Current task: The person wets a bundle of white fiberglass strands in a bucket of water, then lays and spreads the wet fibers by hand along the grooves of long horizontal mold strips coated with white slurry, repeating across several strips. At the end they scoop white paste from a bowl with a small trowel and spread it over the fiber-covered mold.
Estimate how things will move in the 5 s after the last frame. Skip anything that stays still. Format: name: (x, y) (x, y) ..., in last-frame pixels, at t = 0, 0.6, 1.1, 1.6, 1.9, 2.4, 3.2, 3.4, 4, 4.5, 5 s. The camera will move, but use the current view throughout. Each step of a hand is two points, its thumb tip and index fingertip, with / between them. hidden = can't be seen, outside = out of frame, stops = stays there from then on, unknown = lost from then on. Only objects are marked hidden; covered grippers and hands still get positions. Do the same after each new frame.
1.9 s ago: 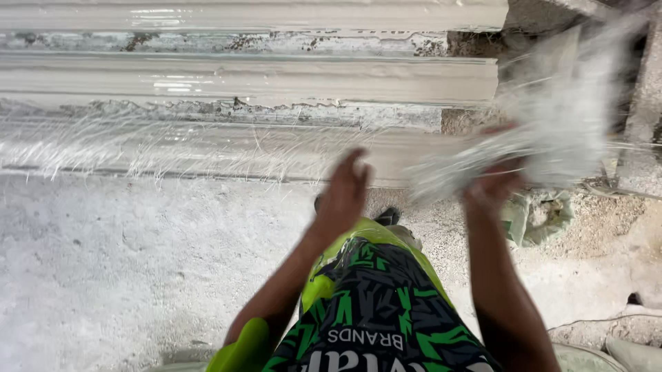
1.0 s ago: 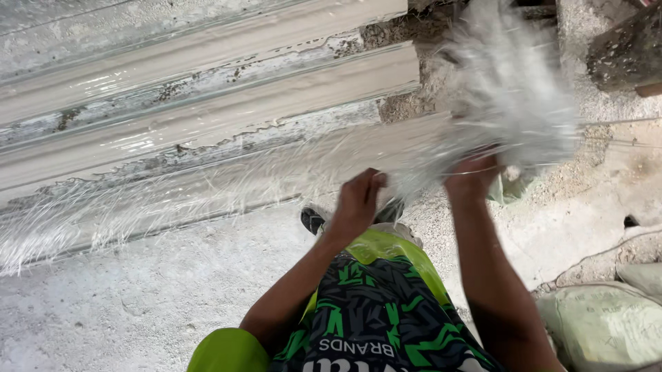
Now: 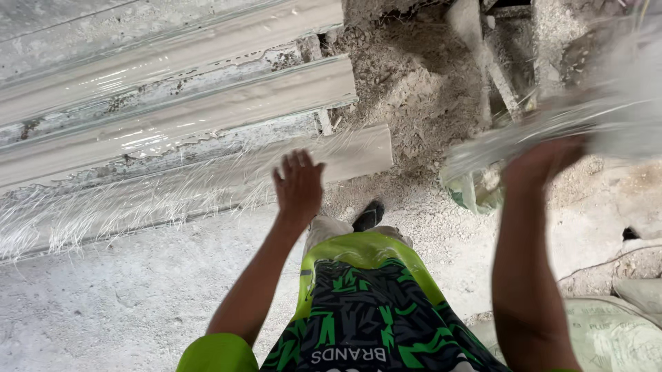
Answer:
bundle of white fiberglass strands: (579, 119) (576, 113) (514, 125) (609, 140) (615, 157) (611, 170) (516, 145) (532, 142) (587, 162) (562, 124) (456, 97)
left hand: (325, 169)/(313, 166) (370, 153)/(369, 152) (404, 181)/(406, 177) (351, 159)/(347, 159) (343, 162)/(339, 162) (345, 153)/(341, 155) (350, 145)/(345, 148) (356, 148)/(348, 148) (351, 151)/(347, 151) (292, 173)/(290, 172) (185, 187)/(184, 189)
right hand: (594, 114)/(567, 108) (605, 113)/(592, 86) (509, 132)/(491, 117) outside outside (642, 161)/(624, 145) (502, 144)/(502, 133) (527, 139)/(522, 127) (573, 155)/(569, 141) (552, 123)/(541, 112) (454, 96)/(445, 85)

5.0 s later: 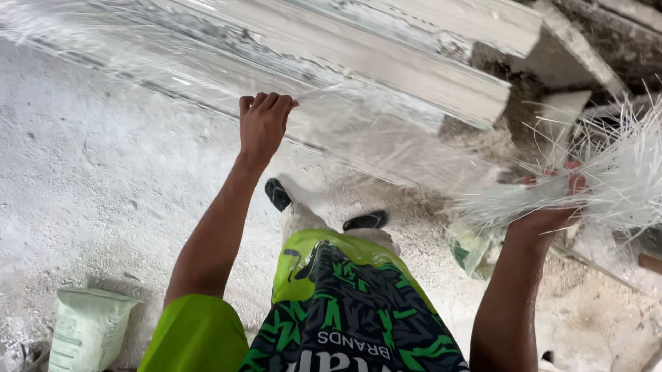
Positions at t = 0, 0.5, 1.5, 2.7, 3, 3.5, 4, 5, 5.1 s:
bundle of white fiberglass strands: (579, 186) (418, 144) outside outside outside outside outside outside outside
left hand: (295, 102)/(292, 104) (186, 61)/(182, 63) outside outside outside outside outside outside outside
right hand: (584, 185)/(573, 170) (428, 124)/(433, 110) outside outside outside outside outside outside outside

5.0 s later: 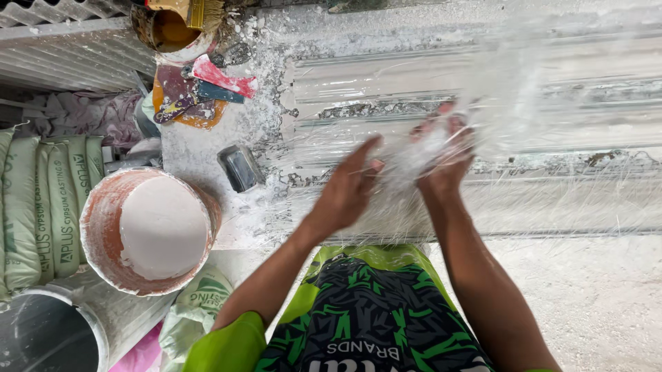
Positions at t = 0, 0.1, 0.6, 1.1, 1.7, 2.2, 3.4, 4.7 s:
bundle of white fiberglass strands: (465, 124) (469, 115) (560, 118) outside outside outside (655, 97) outside
left hand: (369, 167)/(373, 151) (367, 171)/(372, 157) (317, 145)/(303, 121) (351, 150)/(346, 150) (370, 156)/(368, 151) (478, 163)/(481, 161) (536, 167)/(541, 154) outside
right hand: (465, 120)/(469, 103) (465, 122)/(472, 99) (568, 109)/(558, 99) outside outside outside outside/(655, 88) outside

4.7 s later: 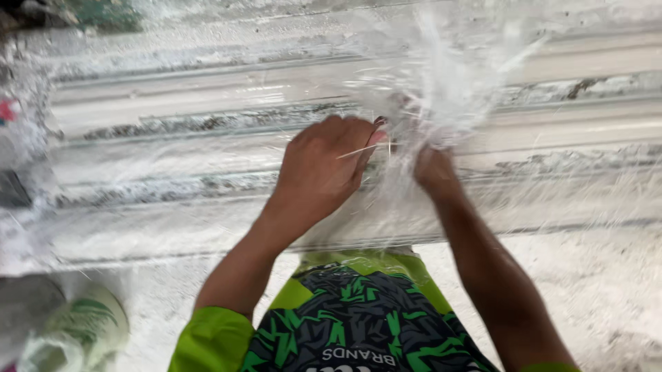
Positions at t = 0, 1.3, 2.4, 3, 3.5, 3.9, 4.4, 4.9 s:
bundle of white fiberglass strands: (429, 98) (542, 96) (540, 91) (585, 97) (545, 124) (622, 98) outside outside
left hand: (376, 143)/(366, 140) (249, 150)/(246, 153) (260, 152)/(253, 153) (318, 164)/(317, 160) (387, 173)/(391, 174) (411, 155)/(389, 138) (367, 147)/(355, 151) (456, 153)/(452, 154)
right hand: (440, 112)/(426, 116) (605, 71)/(579, 49) (607, 79)/(568, 81) (630, 91)/(617, 53) (564, 123)/(554, 85) (624, 106)/(606, 71) outside outside

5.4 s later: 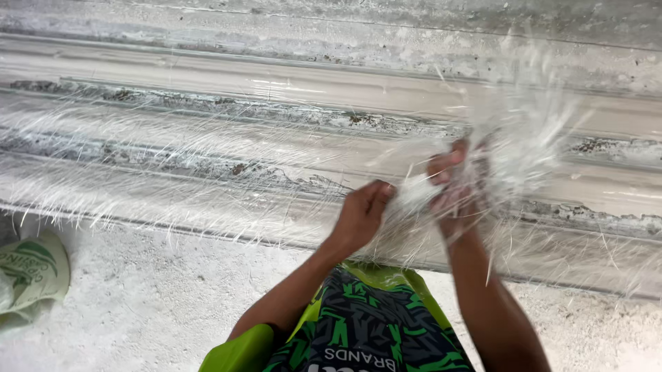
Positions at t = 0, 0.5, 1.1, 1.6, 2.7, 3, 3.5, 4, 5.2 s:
bundle of white fiberglass strands: (486, 160) (576, 175) (530, 182) outside outside outside outside outside outside
left hand: (384, 187)/(386, 190) (285, 153)/(282, 162) (424, 203)/(426, 203) (356, 152)/(337, 151) (548, 225)/(544, 222) (504, 188)/(493, 192) (437, 167)/(424, 155) (625, 218)/(612, 221) (602, 204)/(588, 209)
right hand: (484, 156)/(463, 155) (610, 171)/(591, 161) (508, 171)/(487, 163) outside outside/(654, 197) outside outside outside outside

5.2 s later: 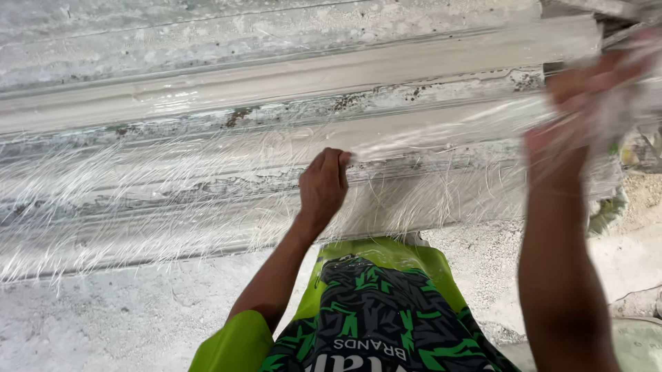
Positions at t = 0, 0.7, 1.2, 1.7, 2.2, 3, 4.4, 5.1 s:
bundle of white fiberglass strands: (590, 103) (618, 110) outside (584, 118) outside outside outside outside
left hand: (345, 157)/(345, 163) (401, 160)/(397, 164) (378, 136)/(371, 139) (501, 157)/(503, 150) (364, 128)/(355, 139) (553, 131)/(550, 131) (621, 140)/(617, 108) (526, 113)/(516, 115)
right hand: (619, 89)/(594, 70) (652, 94)/(620, 101) outside (584, 93)/(566, 94) outside outside outside/(649, 104) outside

